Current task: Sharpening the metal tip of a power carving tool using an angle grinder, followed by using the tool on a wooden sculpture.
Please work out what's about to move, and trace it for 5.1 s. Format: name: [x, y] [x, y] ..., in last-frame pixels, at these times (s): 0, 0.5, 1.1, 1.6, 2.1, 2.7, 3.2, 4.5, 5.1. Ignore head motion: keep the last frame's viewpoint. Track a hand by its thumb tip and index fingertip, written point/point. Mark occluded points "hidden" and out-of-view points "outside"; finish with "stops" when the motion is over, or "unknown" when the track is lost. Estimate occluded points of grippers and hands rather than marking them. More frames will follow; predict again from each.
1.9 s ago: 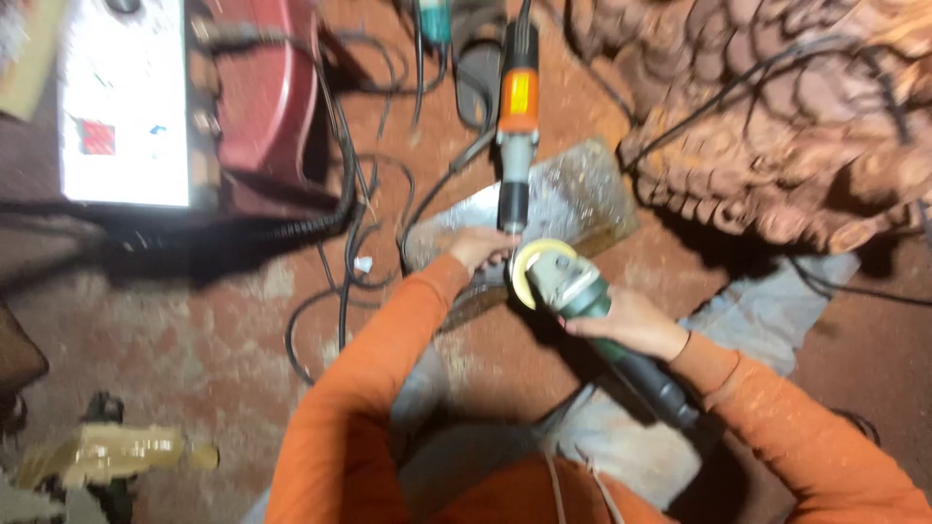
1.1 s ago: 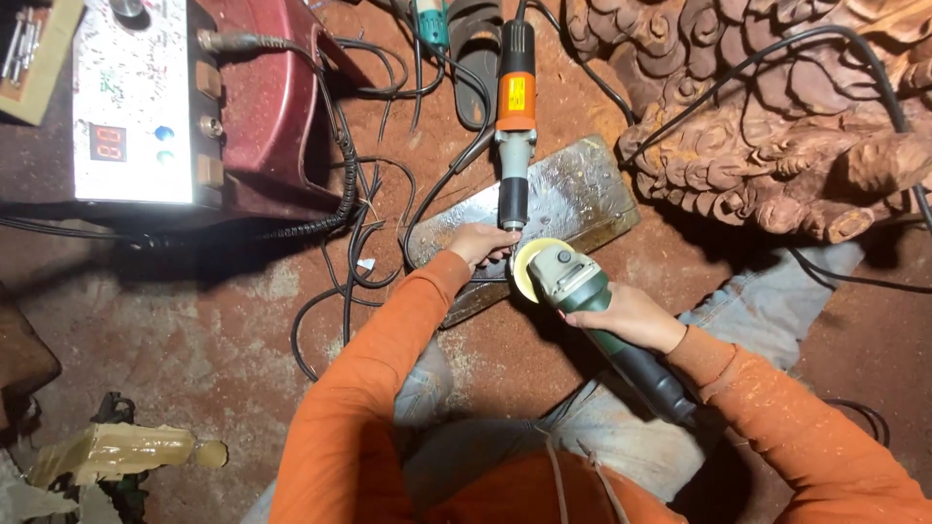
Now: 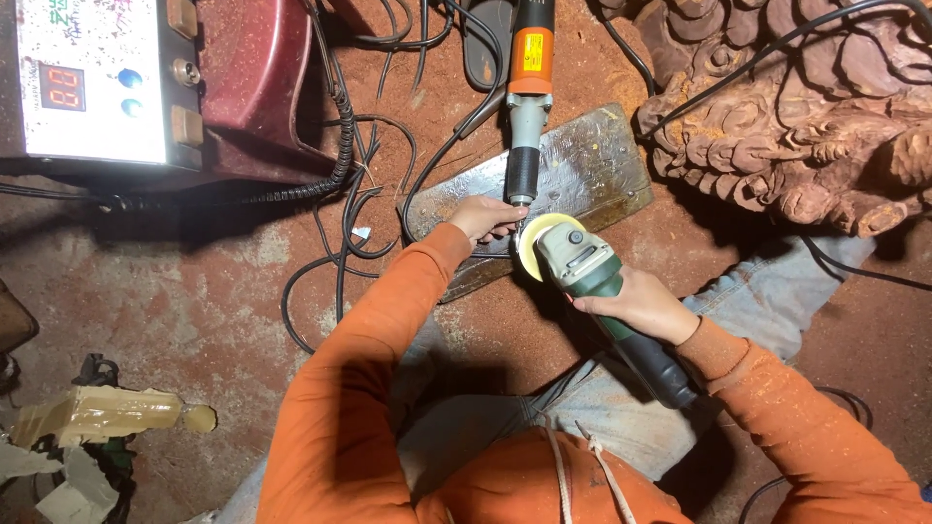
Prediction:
green angle grinder with yellow disc: [604, 294] [603, 294] [609, 293] [601, 299] [602, 302] [612, 305] [590, 324] [589, 321] [607, 294]
right hand: [564, 303]/[597, 285] [560, 303]/[595, 284] [569, 298]/[598, 280] [561, 305]/[589, 285] [560, 313]/[591, 291] [578, 315]/[606, 289] [575, 353]/[596, 315] [562, 345]/[586, 309] [569, 301]/[598, 281]

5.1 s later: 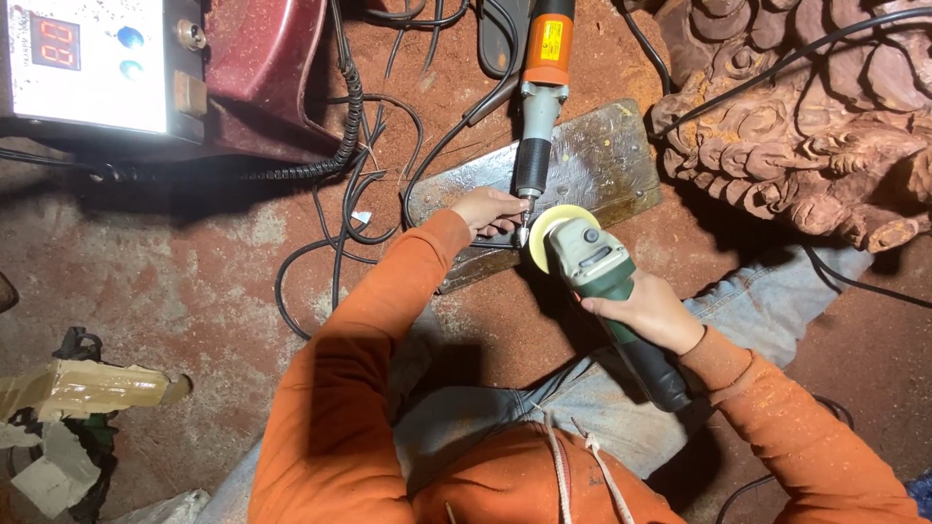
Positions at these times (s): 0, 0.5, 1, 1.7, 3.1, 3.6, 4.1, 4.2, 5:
green angle grinder with yellow disc: [612, 293] [591, 311] [608, 307] [611, 293] [610, 290] [593, 321] [614, 291] [613, 305] [616, 288]
right hand: [574, 298]/[603, 279] [560, 331]/[584, 300] [567, 316]/[596, 295] [566, 298]/[593, 279] [571, 300]/[602, 275] [567, 345]/[593, 313] [583, 302]/[612, 278] [578, 318]/[606, 288] [577, 293]/[606, 275]

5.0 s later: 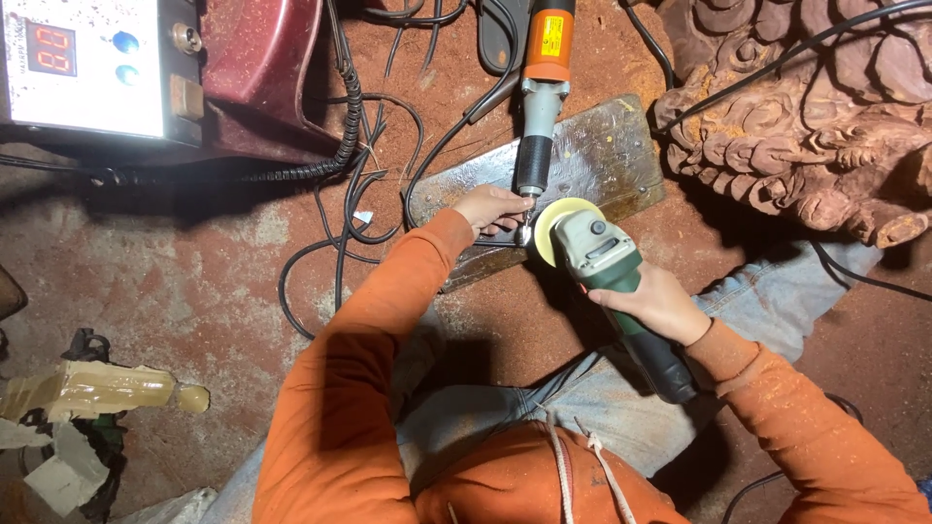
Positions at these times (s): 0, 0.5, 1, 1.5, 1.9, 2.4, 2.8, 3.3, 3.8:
green angle grinder with yellow disc: [617, 285] [592, 317] [616, 293] [597, 307] [614, 298] [598, 305] [618, 301] [593, 309] [617, 297]
right hand: [579, 290]/[608, 272] [565, 341]/[591, 306] [574, 299]/[604, 284] [556, 321]/[584, 292] [571, 306]/[600, 288] [561, 318]/[589, 295] [582, 303]/[607, 290] [560, 324]/[585, 300] [580, 306]/[605, 289]

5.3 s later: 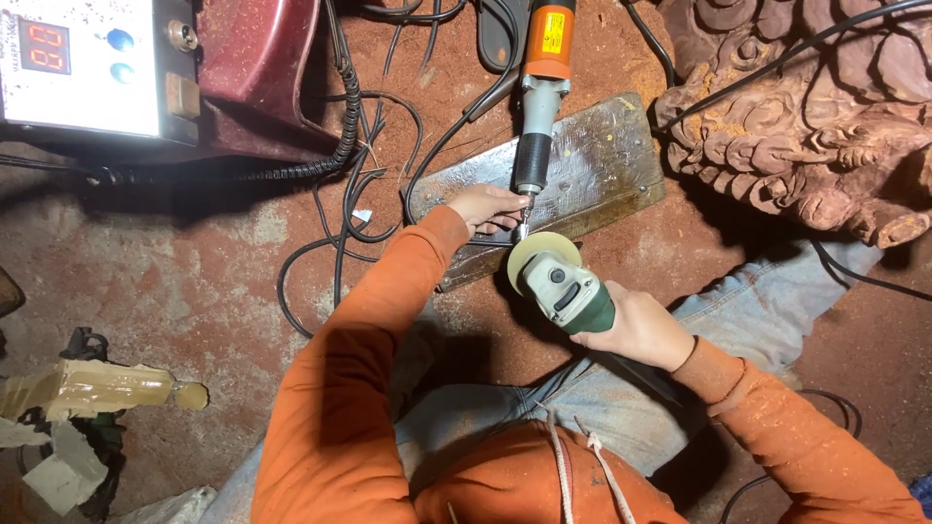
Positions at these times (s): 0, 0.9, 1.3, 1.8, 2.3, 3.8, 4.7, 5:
green angle grinder with yellow disc: [591, 314] [591, 310] [619, 282] [596, 316] [610, 285] [613, 293] stops
right hand: [569, 340]/[595, 306] [563, 333]/[590, 298] [582, 289]/[609, 271] [568, 340]/[595, 306] [573, 295]/[599, 275] [578, 300]/[604, 280] [576, 310]/[603, 288] [572, 308]/[601, 288]

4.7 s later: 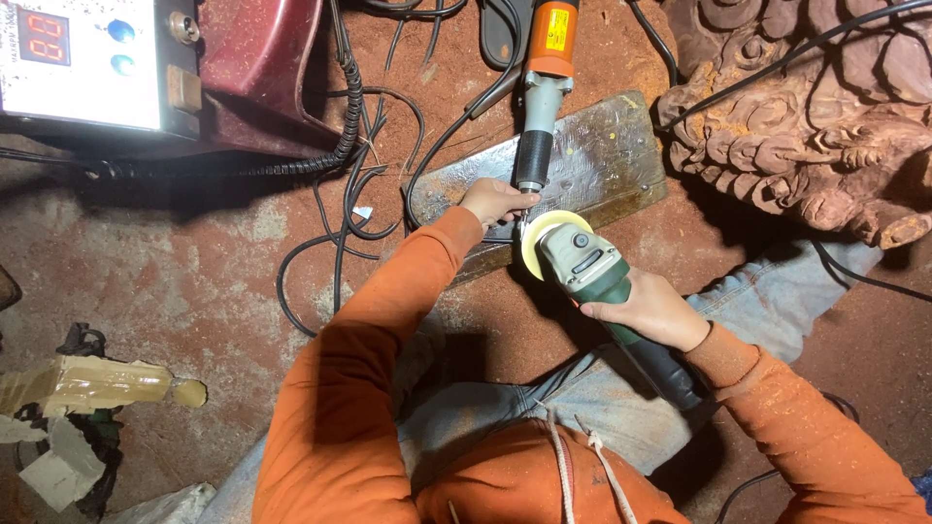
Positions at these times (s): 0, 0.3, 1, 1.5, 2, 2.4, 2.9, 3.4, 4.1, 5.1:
right hand: [575, 307]/[601, 286] [571, 305]/[600, 286] [569, 300]/[599, 283] [568, 295]/[598, 278] [574, 285]/[601, 272] [571, 293]/[598, 280] [568, 297]/[600, 283] [570, 291]/[598, 274] [567, 295]/[594, 277] [564, 307]/[592, 288]

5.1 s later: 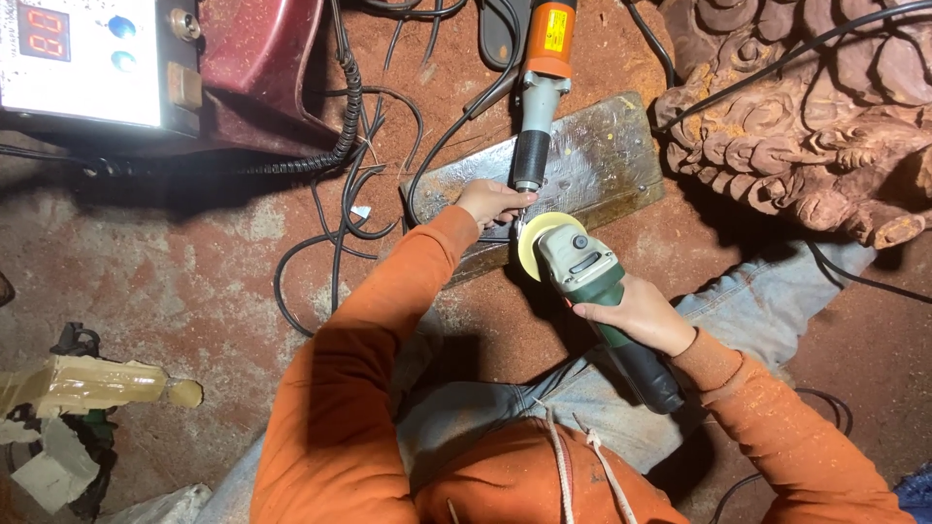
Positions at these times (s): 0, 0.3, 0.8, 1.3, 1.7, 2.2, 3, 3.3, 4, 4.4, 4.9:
right hand: [562, 306]/[590, 287] [571, 282]/[594, 270] [568, 295]/[592, 277] [562, 300]/[589, 282] [563, 297]/[591, 279] [569, 313]/[595, 294] [553, 327]/[580, 293] [571, 289]/[597, 272] [559, 314]/[585, 288] stops

